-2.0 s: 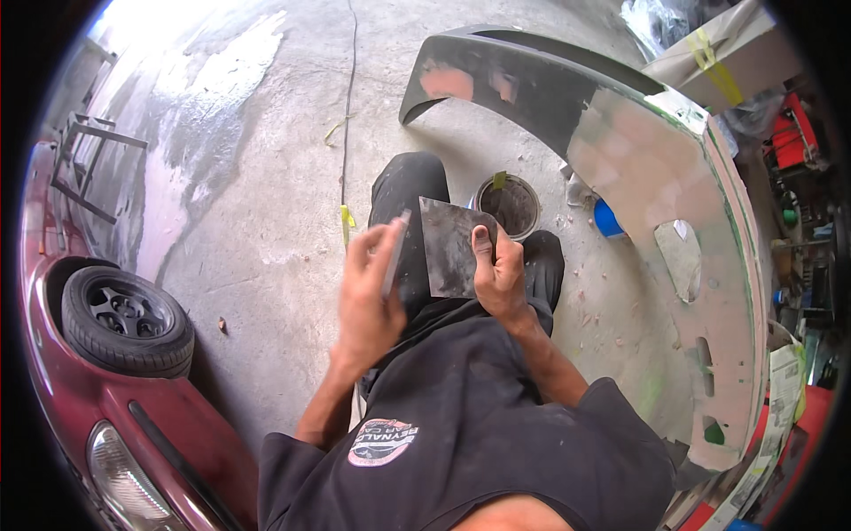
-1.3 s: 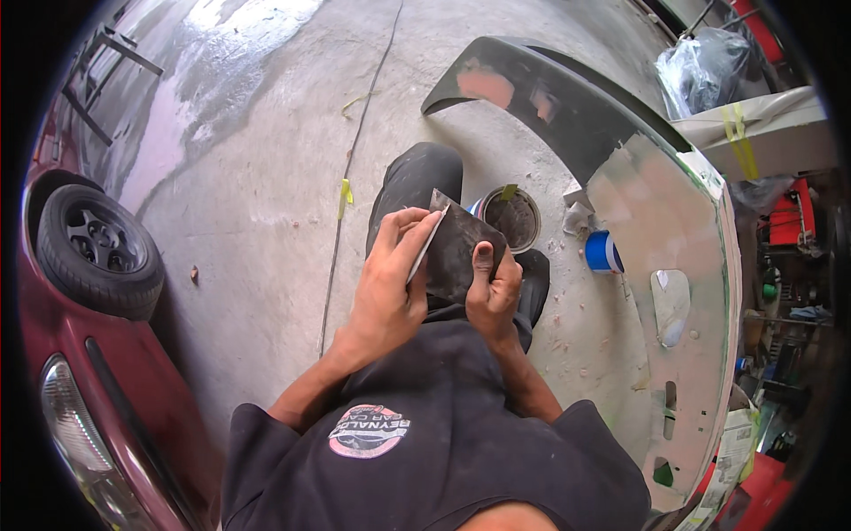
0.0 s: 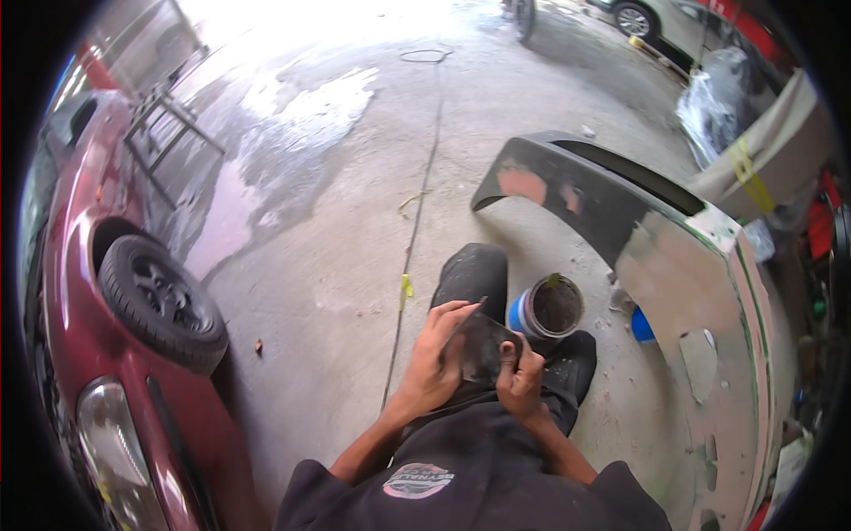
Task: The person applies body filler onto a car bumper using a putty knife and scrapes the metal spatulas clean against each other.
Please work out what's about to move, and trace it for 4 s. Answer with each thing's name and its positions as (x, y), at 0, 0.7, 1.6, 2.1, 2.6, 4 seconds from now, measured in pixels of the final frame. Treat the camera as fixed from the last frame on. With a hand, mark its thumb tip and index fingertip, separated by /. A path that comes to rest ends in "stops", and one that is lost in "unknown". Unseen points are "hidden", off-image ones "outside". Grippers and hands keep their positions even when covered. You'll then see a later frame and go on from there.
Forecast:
rectangular metal spatula: (465, 323) (450, 320) (442, 308) (432, 302) (434, 303) (459, 312)
rectangular metal spatula: (489, 350) (483, 348) (477, 338) (468, 337) (466, 337) (482, 341)
left hand: (457, 341)/(476, 309) (449, 330)/(467, 300) (446, 315)/(458, 290) (441, 312)/(453, 297) (440, 311)/(453, 291) (461, 321)/(476, 296)
right hand: (508, 342)/(502, 340) (498, 344)/(493, 335) (492, 339)/(492, 326) (484, 341)/(482, 325) (472, 349)/(471, 326) (483, 343)/(486, 312)

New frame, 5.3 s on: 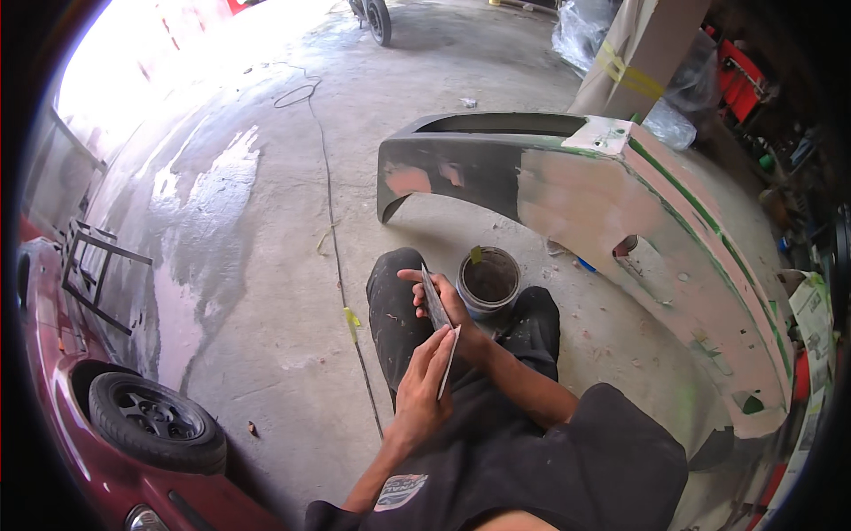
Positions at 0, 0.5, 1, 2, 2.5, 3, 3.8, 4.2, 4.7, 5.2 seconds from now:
rectangular metal spatula: (448, 361) (428, 352) (441, 363) (413, 332) (434, 306) (438, 322) (430, 308) (442, 309) (451, 307) (458, 314)
rectangular metal spatula: (435, 303) (433, 330) (432, 322) (427, 299) (451, 336) (446, 321) (430, 313) (431, 294) (442, 291) (446, 292)
left hand: (442, 368)/(453, 333) (428, 359)/(435, 324) (439, 371)/(444, 339) (412, 346)/(417, 305) (427, 322)/(442, 285) (434, 329)/(444, 298) (430, 321)/(428, 291) (443, 314)/(448, 289) (446, 317)/(454, 292) (453, 330)/(459, 301)
right hand: (428, 274)/(400, 276) (421, 294)/(401, 306) (422, 310)/(401, 313) (419, 273)/(391, 277) (447, 276)/(422, 274) (435, 279)/(406, 278) (415, 288)/(393, 285) (435, 272)/(406, 278) (443, 268)/(418, 267) (440, 273)/(418, 268)

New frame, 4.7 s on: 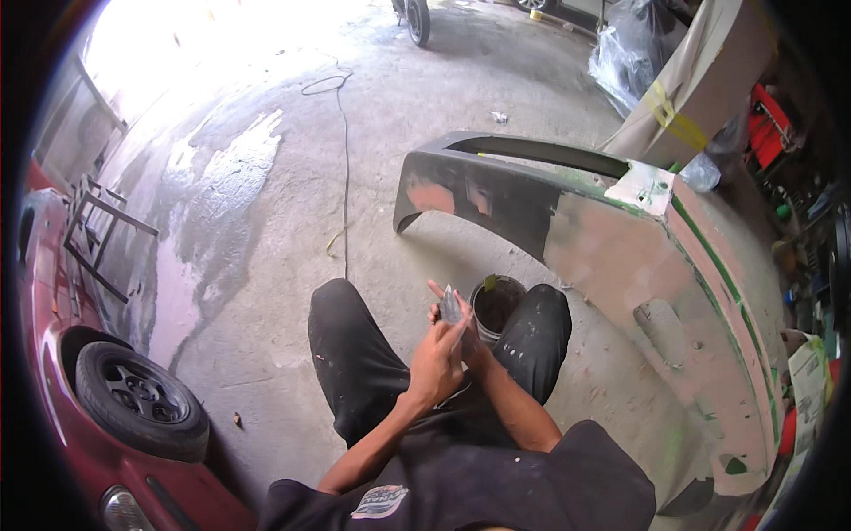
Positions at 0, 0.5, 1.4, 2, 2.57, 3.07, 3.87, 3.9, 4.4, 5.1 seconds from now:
rectangular metal spatula: (460, 336) (466, 344) (457, 351) (463, 354) (453, 332) (452, 332) (430, 315) (437, 312) (432, 314) (398, 329)
rectangular metal spatula: (451, 312) (455, 315) (438, 321) (444, 322) (458, 329) (457, 331) (446, 341) (451, 340) (450, 339) (444, 346)
left hand: (454, 345)/(466, 321) (459, 358)/(470, 330) (448, 365)/(461, 332) (454, 367)/(466, 330) (447, 344)/(456, 315) (452, 350)/(462, 317) (438, 343)/(446, 304) (433, 336)/(438, 297) (429, 324)/(431, 291) (399, 321)/(399, 318)
right hand: (455, 289)/(429, 284) (451, 295)/(430, 285) (436, 303)/(407, 300) (438, 304)/(410, 301) (447, 302)/(414, 295) (447, 301)/(420, 288) (438, 298)/(416, 289) (436, 298)/(415, 289) (432, 301)/(413, 294) (424, 297)/(410, 320)

